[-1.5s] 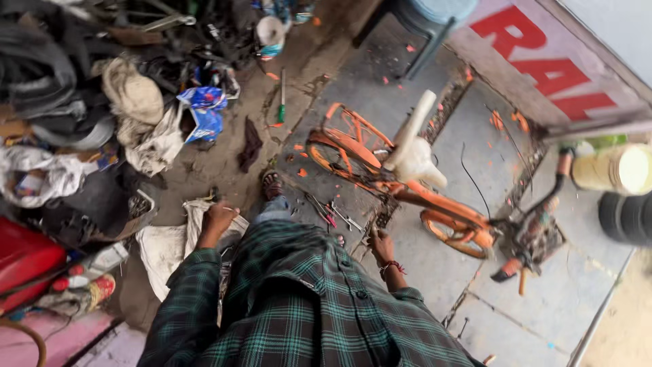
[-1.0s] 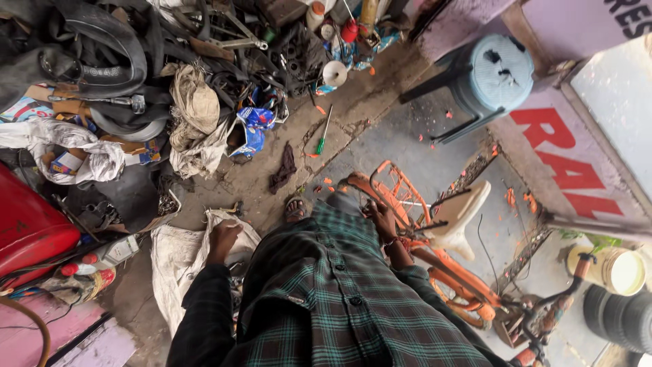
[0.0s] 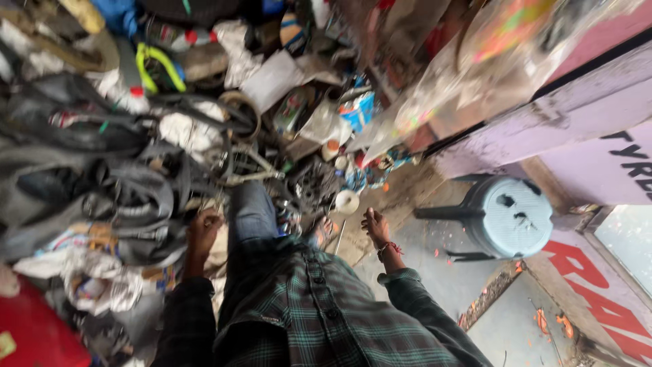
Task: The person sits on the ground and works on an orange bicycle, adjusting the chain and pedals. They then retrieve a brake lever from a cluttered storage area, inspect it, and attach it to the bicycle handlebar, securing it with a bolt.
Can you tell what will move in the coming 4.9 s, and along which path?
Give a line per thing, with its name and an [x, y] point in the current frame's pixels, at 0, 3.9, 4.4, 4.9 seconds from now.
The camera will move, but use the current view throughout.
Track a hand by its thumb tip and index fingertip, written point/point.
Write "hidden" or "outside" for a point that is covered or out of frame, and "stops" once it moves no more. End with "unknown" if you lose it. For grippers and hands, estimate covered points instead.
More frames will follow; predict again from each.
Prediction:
black brake lever: hidden hidden outside [311, 22]
right hand: [366, 200]/[359, 210] [391, 54]/[393, 61] [386, 64]/[390, 69] [354, 83]/[336, 69]

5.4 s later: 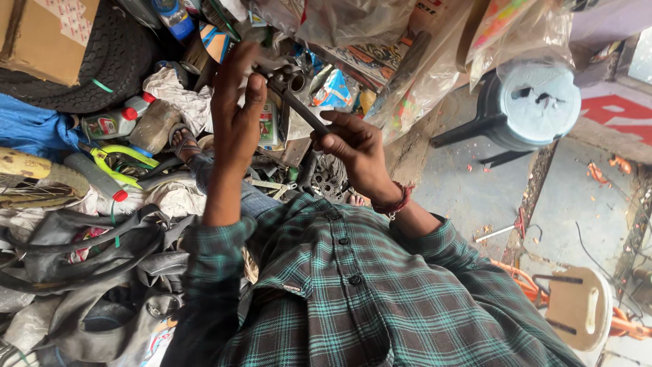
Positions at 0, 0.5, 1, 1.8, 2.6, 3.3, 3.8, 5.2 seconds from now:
black brake lever: [285, 92] [310, 120] [340, 162] [405, 216] [400, 218] [417, 221] [416, 206] [414, 207]
left hand: [262, 83]/[253, 52] [310, 128]/[295, 96] [334, 164]/[328, 147] [395, 208]/[406, 203] [412, 210]/[418, 212] [412, 216]/[419, 209] [414, 202]/[417, 195] [408, 197]/[411, 202]
right hand: [326, 140]/[323, 117] [322, 177]/[328, 150] [341, 217]/[346, 180] [447, 230]/[434, 218] [422, 231]/[413, 218] [434, 227]/[415, 220] [409, 224]/[420, 210] [440, 218]/[438, 213]

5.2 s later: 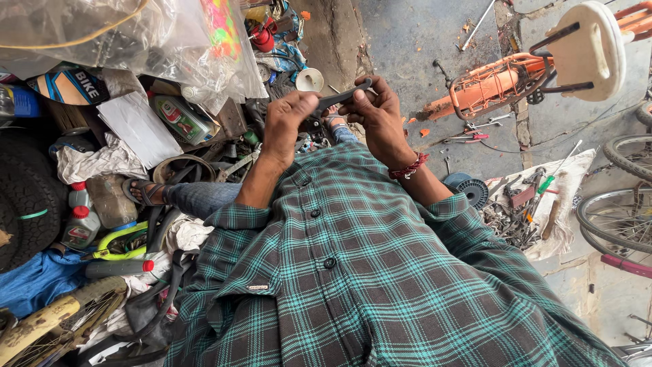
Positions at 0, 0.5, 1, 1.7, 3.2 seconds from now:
black brake lever: [328, 101] [326, 102] [322, 99] [320, 100] [315, 96]
left hand: [312, 99]/[321, 99] [315, 114]/[322, 98] [310, 106]/[318, 96] [307, 111]/[317, 97] [301, 108]/[306, 86]
right hand: [358, 91]/[357, 84] [358, 89]/[355, 82] [353, 86]/[350, 79] [349, 86]/[349, 77] [351, 74]/[347, 68]

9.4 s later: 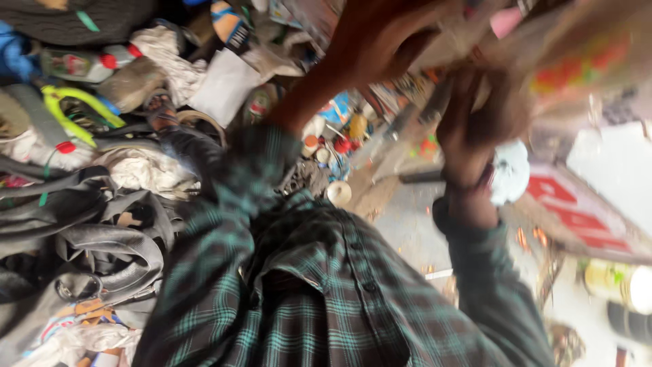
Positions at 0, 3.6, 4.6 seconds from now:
brake lever in clear plastic packet: hidden outside [350, 192]
right hand: [470, 79]/[474, 68] outside [362, 210]/[355, 186]

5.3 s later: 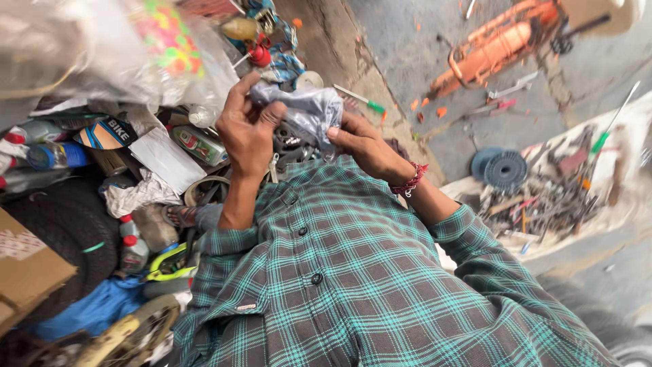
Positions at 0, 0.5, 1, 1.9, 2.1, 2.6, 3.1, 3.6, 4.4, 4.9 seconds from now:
brake lever in clear plastic packet: [304, 114] [359, 89] [404, 45] outside outside outside outside outside outside outside
left hand: [285, 103]/[260, 77] [349, 71]/[330, 58] [430, 29]/outside outside outside outside outside outside outside outside
right hand: [331, 132]/[315, 121] [379, 107]/[359, 102] [415, 79]/[397, 77] outside outside outside outside outside outside outside

